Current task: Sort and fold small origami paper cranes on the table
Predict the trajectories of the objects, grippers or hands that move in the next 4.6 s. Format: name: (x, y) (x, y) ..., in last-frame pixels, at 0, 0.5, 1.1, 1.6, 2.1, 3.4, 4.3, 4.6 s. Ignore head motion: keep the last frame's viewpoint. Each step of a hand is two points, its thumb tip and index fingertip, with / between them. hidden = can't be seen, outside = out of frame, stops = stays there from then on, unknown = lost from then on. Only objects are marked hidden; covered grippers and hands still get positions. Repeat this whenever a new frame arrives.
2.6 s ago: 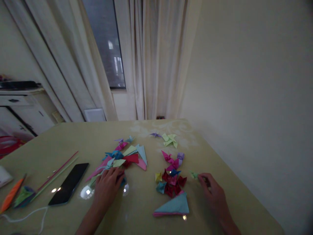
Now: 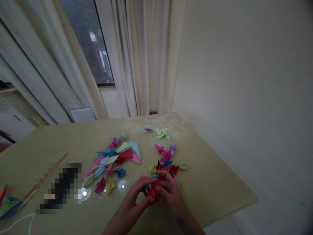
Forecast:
red origami figure: (154, 190) (150, 183) (184, 149) (182, 153) stops
yellow origami flower: (110, 186) (110, 186) (110, 186) (118, 184) (145, 159) (151, 151) stops
blue origami flower: (121, 172) (121, 172) (121, 172) (121, 172) hidden (148, 180) (181, 169) (180, 168)
magenta origami flower: (100, 186) (100, 186) (100, 186) (100, 186) (100, 186) (100, 186) (117, 172) (127, 174)
pink origami flower: (111, 170) (111, 170) (111, 170) (111, 170) (111, 170) (111, 170) (121, 167) (125, 167)
left hand: (154, 196)/(155, 182) (150, 189)/(146, 187) (118, 182)/(116, 174) (118, 187)/(117, 181) (142, 160)/(142, 162) (143, 184)/(147, 172) (112, 179)/(113, 179) (125, 176)/(126, 175)
right hand: (157, 188)/(156, 175) (151, 194)/(151, 188) (183, 151)/(183, 151) (184, 154)/(184, 151) (185, 153)/(184, 151) (157, 177)/(155, 168) (185, 171)/(184, 168) (181, 166)/(180, 166)

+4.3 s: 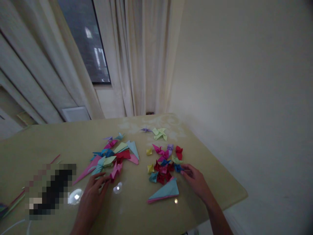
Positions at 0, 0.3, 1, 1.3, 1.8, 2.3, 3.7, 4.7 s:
magenta origami flower: (115, 173) (125, 174) (155, 153) (153, 154) stops
pink origami flower: (119, 167) (122, 167) (125, 171) (125, 171) (135, 171) (165, 136) (163, 142) (163, 142)
green origami figure: (96, 178) (96, 178) (96, 178) (96, 178) (96, 178) (100, 171) (174, 156) (184, 165)
pale green origami figure: (110, 161) (110, 161) (110, 161) (110, 161) (110, 161) (110, 161) (119, 164) (118, 166)
left hand: (109, 180)/(110, 180) (123, 176)/(123, 175) (126, 173)/(126, 166) (127, 174)/(126, 167) (134, 178)/(131, 168) (106, 171)/(101, 166) (116, 170)/(116, 161) (115, 170)/(113, 168)
right hand: (182, 170)/(181, 167) (179, 165)/(178, 165) (159, 155)/(157, 155) (158, 153)/(156, 154) (138, 175)/(136, 173) (168, 139)/(166, 139) (178, 158)/(178, 157) (190, 167)/(188, 164)

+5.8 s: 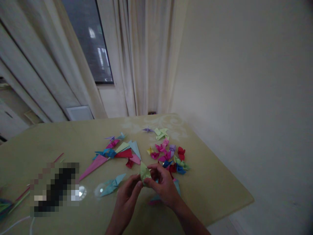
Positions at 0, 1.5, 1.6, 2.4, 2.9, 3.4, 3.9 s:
pale green origami figure: (145, 172) (147, 182) (146, 182) (148, 182) (150, 182) (160, 166) (189, 150)
left hand: (141, 182)/(143, 179) (147, 186)/(147, 183) (147, 186)/(147, 182) (149, 186)/(148, 190) (146, 184)/(149, 180) (133, 183)/(133, 173) (109, 193)/(110, 188)
right hand: (145, 179)/(146, 169) (149, 186)/(148, 177) (148, 185)/(148, 180) (150, 184)/(152, 182) (152, 184)/(150, 179) (166, 170)/(164, 170) (189, 146)/(190, 143)

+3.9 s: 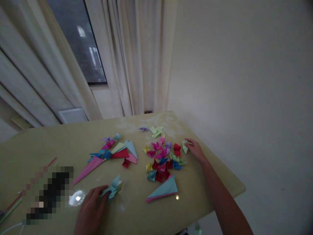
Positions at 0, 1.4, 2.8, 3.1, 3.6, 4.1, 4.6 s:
light blue origami figure: (113, 187) (153, 176) (182, 140) (174, 132) (173, 140) stops
pale green paper plane: (118, 148) (118, 148) (118, 148) (118, 148) (114, 147) (107, 152) (144, 160)
long pink paper plane: (90, 168) (90, 168) (90, 168) (82, 179) (90, 176) stops
left hand: (106, 194)/(107, 188) (151, 180)/(149, 172) (109, 167)/(109, 164) (111, 163)/(110, 165) (111, 160)/(110, 163) (107, 159)/(106, 161) (130, 174)/(129, 173)
right hand: (185, 142)/(185, 139) (151, 193)/(156, 171) (184, 138)/(183, 140) (174, 132)/(175, 134) (177, 137)/(175, 134) (179, 160)/(177, 158) (172, 166)/(173, 155)

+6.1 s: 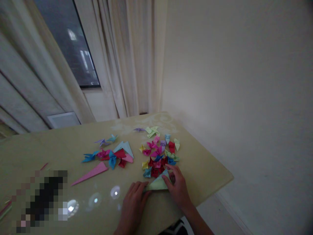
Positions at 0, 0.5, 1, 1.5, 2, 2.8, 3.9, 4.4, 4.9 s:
light blue paper plane: (128, 149) (128, 149) (128, 149) (128, 149) (128, 149) (152, 149) (158, 181) (158, 180) hidden
red paper plane: (120, 154) (120, 154) (120, 154) (120, 154) (120, 154) (120, 154) (122, 154) (122, 144) (157, 182)
left hand: (148, 190)/(149, 186) (148, 190)/(149, 187) (149, 192)/(151, 186) (147, 188)/(147, 184) (124, 145)/(123, 146) (151, 153)/(151, 142) (120, 155)/(123, 155) (118, 144)/(120, 143) (144, 159)/(146, 161)
right hand: (164, 175)/(165, 167) (163, 183)/(165, 175) (162, 184)/(161, 182) (160, 187)/(160, 181) (163, 183)/(162, 177) (165, 166)/(166, 155) (169, 173)/(168, 171) (171, 172)/(169, 170) (163, 170)/(163, 172)

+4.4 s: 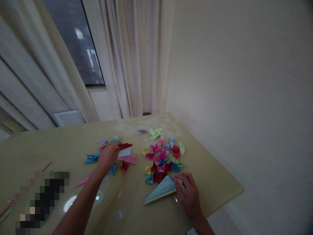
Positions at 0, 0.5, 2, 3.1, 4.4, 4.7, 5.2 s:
light blue paper plane: (162, 188) hidden (155, 195) (155, 195) hidden hidden hidden
red paper plane: (124, 146) (160, 190) (149, 188) hidden hidden hidden hidden
pink paper plane: (129, 159) (129, 159) (161, 184) (164, 190) hidden hidden hidden
light blue paper plane: (125, 152) (125, 152) (128, 152) (162, 185) (168, 179) (163, 183) hidden
long pink paper plane: (82, 182) (82, 182) (82, 182) (99, 174) (167, 190) (166, 192) (170, 194)
left hand: (120, 146)/(123, 145) (147, 164)/(149, 166) (123, 153)/(123, 152) (91, 178)/(91, 176) (157, 195)/(158, 183) (154, 196)/(155, 188) (154, 196)/(159, 195)
right hand: (176, 180)/(174, 178) (167, 178)/(166, 179) (165, 179)/(167, 175) (172, 180)/(173, 173) (168, 177)/(169, 181) (167, 181)/(165, 181) (172, 185)/(166, 185)

